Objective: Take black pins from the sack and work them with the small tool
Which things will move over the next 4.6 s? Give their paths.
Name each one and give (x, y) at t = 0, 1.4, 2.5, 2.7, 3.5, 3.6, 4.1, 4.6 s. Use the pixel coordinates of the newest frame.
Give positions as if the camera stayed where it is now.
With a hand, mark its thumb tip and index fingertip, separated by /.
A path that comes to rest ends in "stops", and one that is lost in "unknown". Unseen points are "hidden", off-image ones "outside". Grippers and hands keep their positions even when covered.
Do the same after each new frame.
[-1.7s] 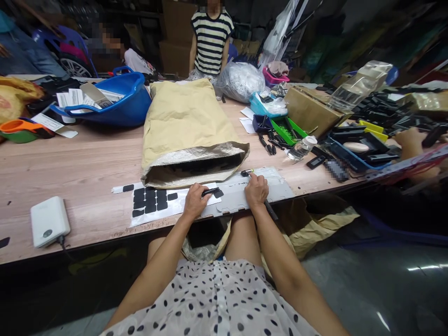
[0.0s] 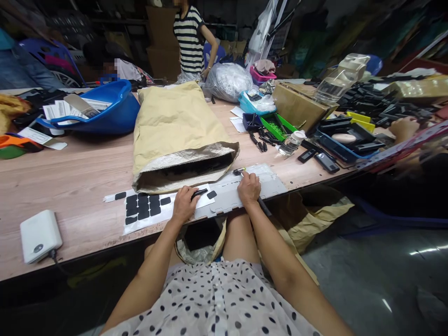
small hammer with black handle: (242, 174) (233, 180) (241, 174) (242, 174) (241, 174) (241, 174) (217, 186) (210, 190)
left hand: (197, 195)/(199, 191) (198, 196)/(198, 189) (201, 241)/(206, 238) (213, 222)/(216, 217) (200, 189)/(200, 187) (198, 194)/(199, 191) stops
right hand: (244, 178)/(241, 173) (235, 184)/(230, 177) (243, 179)/(241, 174) (243, 179)/(241, 174) (241, 180)/(239, 174) (242, 180)/(240, 174) (220, 189)/(214, 183) (213, 193)/(205, 187)

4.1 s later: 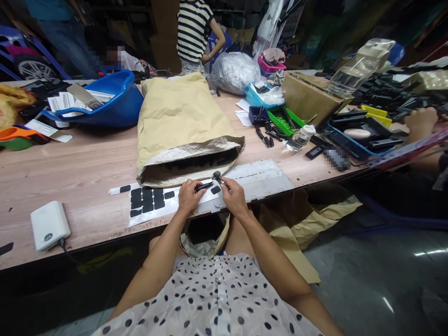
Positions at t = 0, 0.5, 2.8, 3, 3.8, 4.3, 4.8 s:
small hammer with black handle: (221, 181) (213, 185) (242, 172) (241, 172) (241, 172) (242, 174) (214, 186)
left hand: (202, 190)/(203, 186) (202, 189)/(203, 186) (189, 164)/(188, 167) (188, 167)/(186, 164) (198, 188)/(201, 182) (200, 189)/(202, 186) (202, 189)/(204, 187)
right hand: (224, 184)/(217, 178) (216, 188)/(208, 181) (242, 177)/(240, 171) (242, 177)/(240, 171) (243, 177)/(241, 171) (242, 178)/(239, 170) (217, 190)/(210, 184)

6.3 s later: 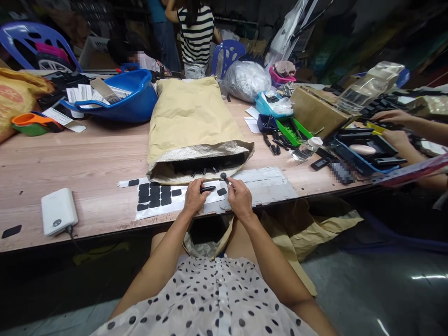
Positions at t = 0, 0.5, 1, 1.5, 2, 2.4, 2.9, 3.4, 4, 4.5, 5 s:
small hammer with black handle: (227, 181) (239, 179) (238, 179) (254, 176) (263, 169) (264, 170) (263, 171) (260, 173) (221, 194) (215, 196) (238, 183)
black pin: (208, 189) (213, 202) hidden hidden hidden hidden hidden hidden hidden hidden hidden
left hand: (206, 192)/(207, 182) (211, 204)/(214, 202) (203, 232)/(204, 223) (206, 237)/(212, 238) (215, 203)/(218, 200) (208, 171)/(205, 170) (210, 192)/(212, 190) (208, 197)/(209, 194) stops
right hand: (231, 186)/(224, 178) (241, 184)/(237, 178) (241, 183)/(237, 178) (256, 181)/(252, 174) (263, 173)/(261, 168) (264, 175)/(262, 170) (264, 175)/(262, 170) (260, 176)/(256, 172) (225, 197)/(218, 190) (217, 199)/(209, 191) (242, 185)/(236, 181)

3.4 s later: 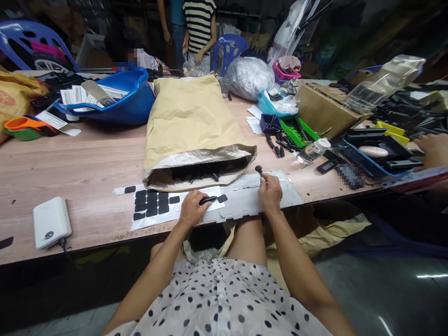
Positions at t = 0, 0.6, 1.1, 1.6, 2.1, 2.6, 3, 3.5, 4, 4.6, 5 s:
small hammer with black handle: (262, 175) (222, 199) (215, 201) (239, 186) (237, 186) (236, 184) (235, 185) (236, 185) (238, 185) (222, 198) (216, 199)
black pin: (208, 200) (207, 197) (205, 199) (208, 199) (214, 235) hidden hidden hidden hidden hidden hidden
left hand: (208, 201)/(209, 198) (208, 199)/(210, 196) (208, 199)/(210, 198) (207, 201)/(209, 198) (214, 235)/(216, 234) (206, 200)/(208, 197) (192, 176)/(190, 174) (205, 197)/(208, 192) (210, 199)/(211, 195) stops
right hand: (262, 179)/(258, 175) (226, 203)/(218, 194) (218, 204)/(209, 196) (243, 189)/(237, 184) (241, 190)/(236, 184) (240, 190)/(235, 183) (238, 189)/(234, 183) (240, 189)/(236, 183) (241, 187)/(237, 184) (225, 200)/(218, 194) (219, 202)/(211, 195)

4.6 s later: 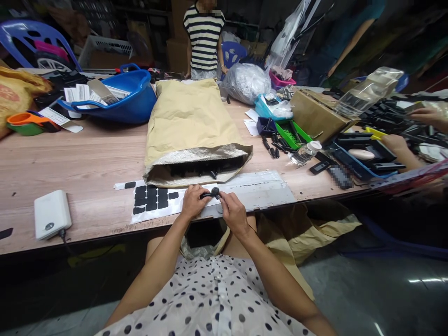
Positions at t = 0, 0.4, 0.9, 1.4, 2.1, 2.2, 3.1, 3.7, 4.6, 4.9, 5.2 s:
small hammer with black handle: (219, 196) (213, 197) (233, 185) (231, 186) (230, 185) (230, 186) (229, 185) (230, 184) (209, 196) (224, 188) (229, 185)
black pin: (206, 194) (205, 194) (208, 195) (214, 221) hidden hidden hidden hidden hidden hidden hidden
black pin: (214, 175) (214, 175) (214, 175) (214, 175) (214, 175) (213, 176) (207, 192) stops
left hand: (209, 197)/(211, 194) (209, 198)/(209, 194) (207, 198)/(210, 195) (211, 223)/(215, 220) (215, 191)/(220, 185) (209, 179)/(218, 173) (206, 194)/(208, 191) stops
right hand: (222, 198)/(216, 192) (216, 200)/(209, 193) (237, 187)/(232, 182) (234, 188)/(231, 184) (233, 188)/(230, 184) (232, 188)/(230, 184) (232, 188)/(230, 184) (233, 188)/(229, 185) (213, 199)/(206, 192) (229, 191)/(222, 185) (235, 189)/(228, 184)

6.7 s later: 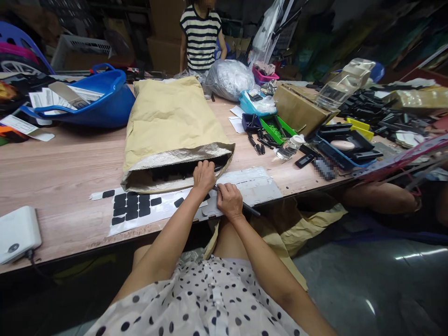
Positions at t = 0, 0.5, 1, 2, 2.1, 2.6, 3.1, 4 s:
small hammer with black handle: (218, 189) (217, 187) (206, 197) (234, 180) stops
black pin: hidden (193, 196) (193, 196) (196, 198) (196, 197) (205, 235) hidden hidden
left hand: (211, 172)/(213, 171) (192, 199)/(193, 196) (194, 199)/(196, 196) (195, 200)/(197, 196) (195, 199)/(197, 196) (200, 239)/(204, 237) (190, 178)/(187, 179) (188, 199)/(190, 196)
right hand: (220, 191)/(216, 186) (222, 189)/(217, 185) (209, 201)/(201, 194) (237, 184)/(233, 178) stops

